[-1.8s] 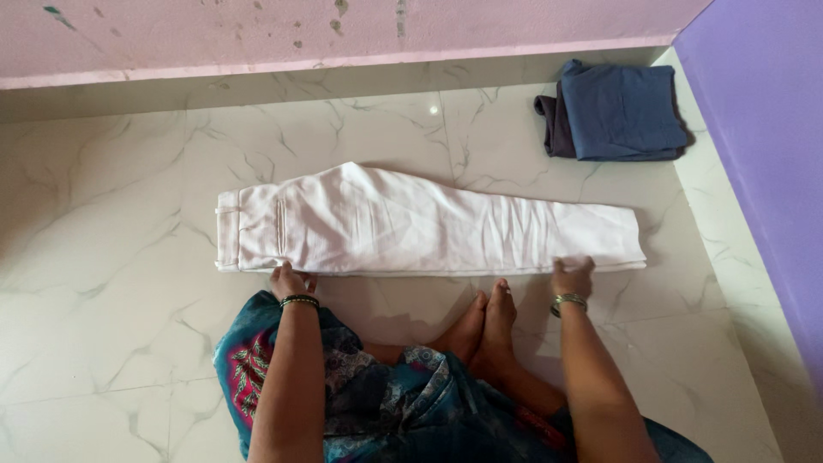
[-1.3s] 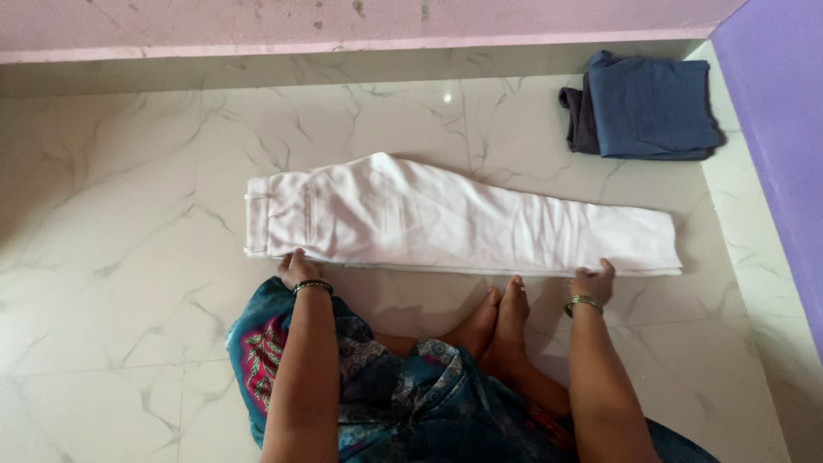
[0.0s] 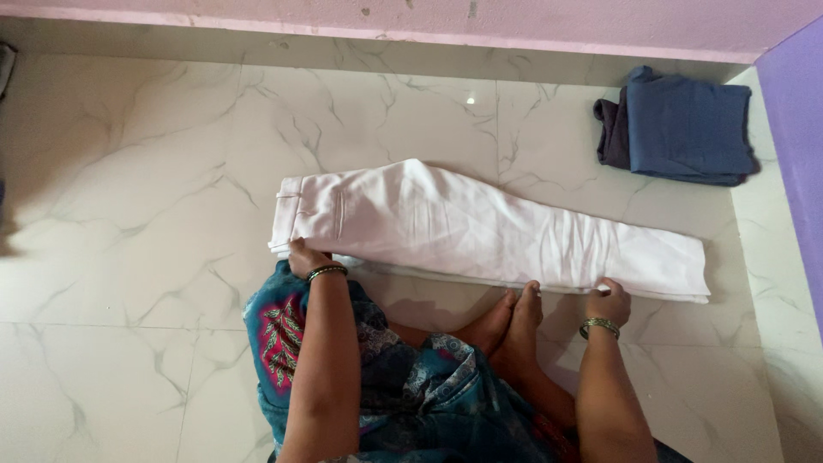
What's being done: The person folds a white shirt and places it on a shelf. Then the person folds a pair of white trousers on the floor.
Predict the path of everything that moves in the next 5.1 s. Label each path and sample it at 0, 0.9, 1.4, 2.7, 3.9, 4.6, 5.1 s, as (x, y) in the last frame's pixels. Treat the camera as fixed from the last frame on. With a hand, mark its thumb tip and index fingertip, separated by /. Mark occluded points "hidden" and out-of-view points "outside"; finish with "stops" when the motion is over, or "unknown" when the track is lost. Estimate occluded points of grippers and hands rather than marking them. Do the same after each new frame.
white trousers: (457, 231) (440, 222) (451, 224) (434, 227) (425, 202) stops
left hand: (295, 237)/(304, 240) (341, 116)/(338, 102) (322, 244)/(310, 213) (310, 170)/(293, 169) (327, 258)/(319, 210) (330, 263)/(320, 209) (358, 246)/(362, 201)
right hand: (596, 282)/(603, 273) (568, 280)/(584, 261) (559, 280)/(574, 258) (591, 215)/(592, 214) (475, 237)/(490, 206) (541, 267)/(571, 233) (557, 253)/(563, 222)

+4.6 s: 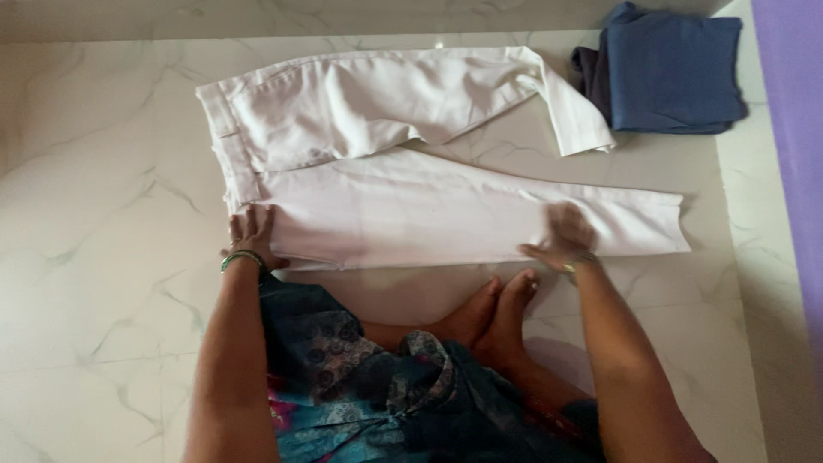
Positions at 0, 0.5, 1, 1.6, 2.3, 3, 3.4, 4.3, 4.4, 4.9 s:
white trousers: (405, 186) (405, 186) (405, 186) (405, 186) (405, 186) (405, 186) (405, 186) (405, 186) (367, 178) (358, 181)
left hand: (290, 268)/(271, 207) (320, 245)/(318, 195) (335, 268)/(323, 209) (309, 273)/(299, 212) (286, 273)/(278, 211) (292, 247)/(292, 220) (313, 243)/(302, 215) (326, 266)/(307, 217) stops
right hand: (521, 247)/(550, 207) (537, 229)/(541, 195) (575, 225)/(605, 203) (611, 253)/(639, 244) (588, 262)/(623, 252) (541, 257)/(561, 234) (544, 253)/(564, 232) (517, 167)/(537, 143) (526, 162)/(547, 137) (528, 174)/(528, 167)

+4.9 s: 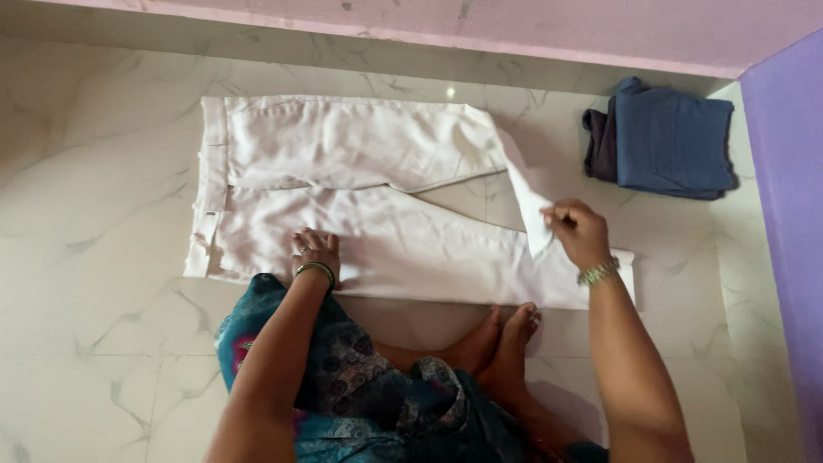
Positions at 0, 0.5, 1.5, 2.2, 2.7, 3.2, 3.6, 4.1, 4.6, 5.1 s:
white trousers: (388, 210) (390, 225) (391, 234) (386, 239) (374, 243) (384, 246) (392, 233) (392, 245) stops
left hand: (338, 288)/(328, 237) (327, 241)/(324, 232) (296, 144)/(303, 140) (219, 214)/(216, 222) (199, 227)/(202, 226) (215, 240)/(221, 243) (213, 228)/(219, 233) (210, 251)/(211, 260) (208, 251)/(207, 263) (208, 253)/(205, 265)
right hand: (547, 220)/(548, 214) (558, 374)/(550, 375) (558, 425)/(562, 423) (639, 334)/(632, 326) (651, 314)/(647, 313) (646, 293)/(643, 277) (767, 226)/(749, 212) (635, 302)/(629, 292) (650, 280)/(642, 271) (606, 294)/(639, 295)

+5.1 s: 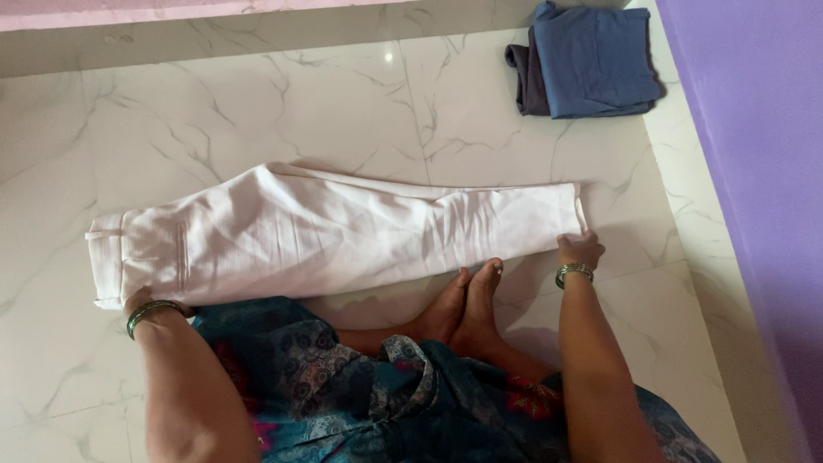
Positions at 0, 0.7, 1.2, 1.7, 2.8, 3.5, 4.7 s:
white trousers: (334, 234) (330, 236) (347, 233) (353, 221) (351, 226) (353, 209) (353, 209)
left hand: (135, 286)/(139, 299) (136, 285)/(138, 300) (134, 287)/(136, 304) (131, 274)/(135, 293) (132, 276)/(124, 302) (333, 250)/(305, 205) (333, 247)/(301, 204)
right hand: (559, 236)/(590, 230) (562, 219)/(582, 211) (578, 236)/(605, 224) (590, 215)/(616, 209) (521, 224)/(541, 203) (467, 207)/(476, 180) (388, 192)/(394, 160)

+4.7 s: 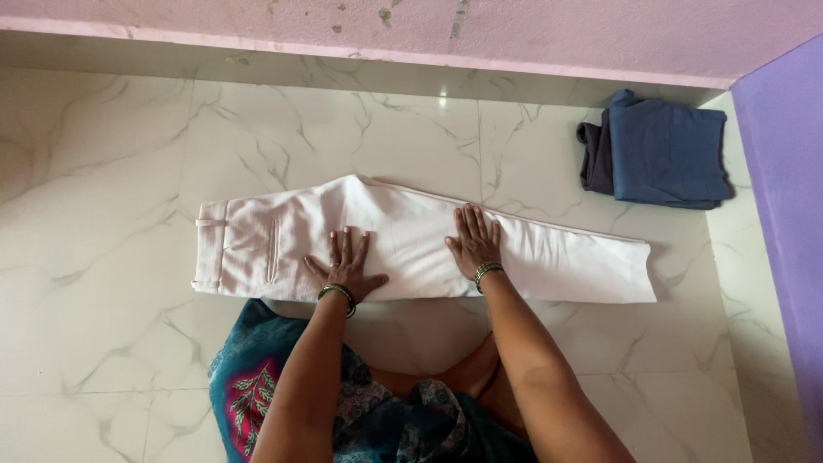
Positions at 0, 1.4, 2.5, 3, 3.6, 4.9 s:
white trousers: (411, 244) (411, 244) (425, 253) (395, 240) (382, 240) (411, 243)
left hand: (388, 281)/(366, 234) (388, 277)/(365, 231) (384, 251)/(376, 238) (324, 227)/(343, 229) (320, 215)/(312, 200) (323, 254)/(318, 225)
right hand: (448, 238)/(459, 208) (603, 290)/(596, 297) (601, 262)/(615, 261) (424, 302)/(424, 275) (468, 300)/(492, 271) (503, 272)/(518, 262)

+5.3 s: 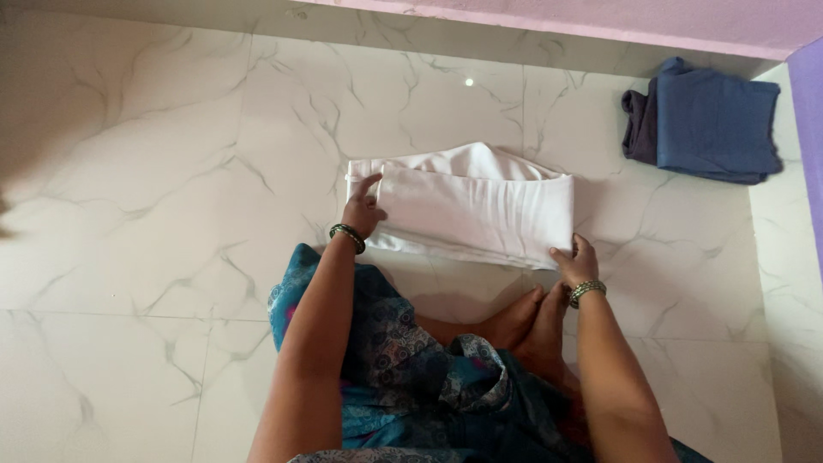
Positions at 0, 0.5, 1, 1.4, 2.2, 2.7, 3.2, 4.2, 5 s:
left hand: (382, 219)/(378, 179) (355, 218)/(364, 191) (351, 219)/(361, 190) (378, 201)/(374, 168) (412, 244)/(415, 195) (435, 252)/(415, 200) (440, 253)/(421, 201) (443, 255)/(425, 203) (438, 234)/(423, 189)
right hand: (550, 250)/(565, 240) (548, 248)/(561, 245) (554, 239)/(567, 235) (549, 246)/(560, 244) (413, 239)/(424, 209) (477, 226)/(487, 196) (529, 212)/(554, 187) (486, 210)/(497, 183) (512, 227)/(537, 204)

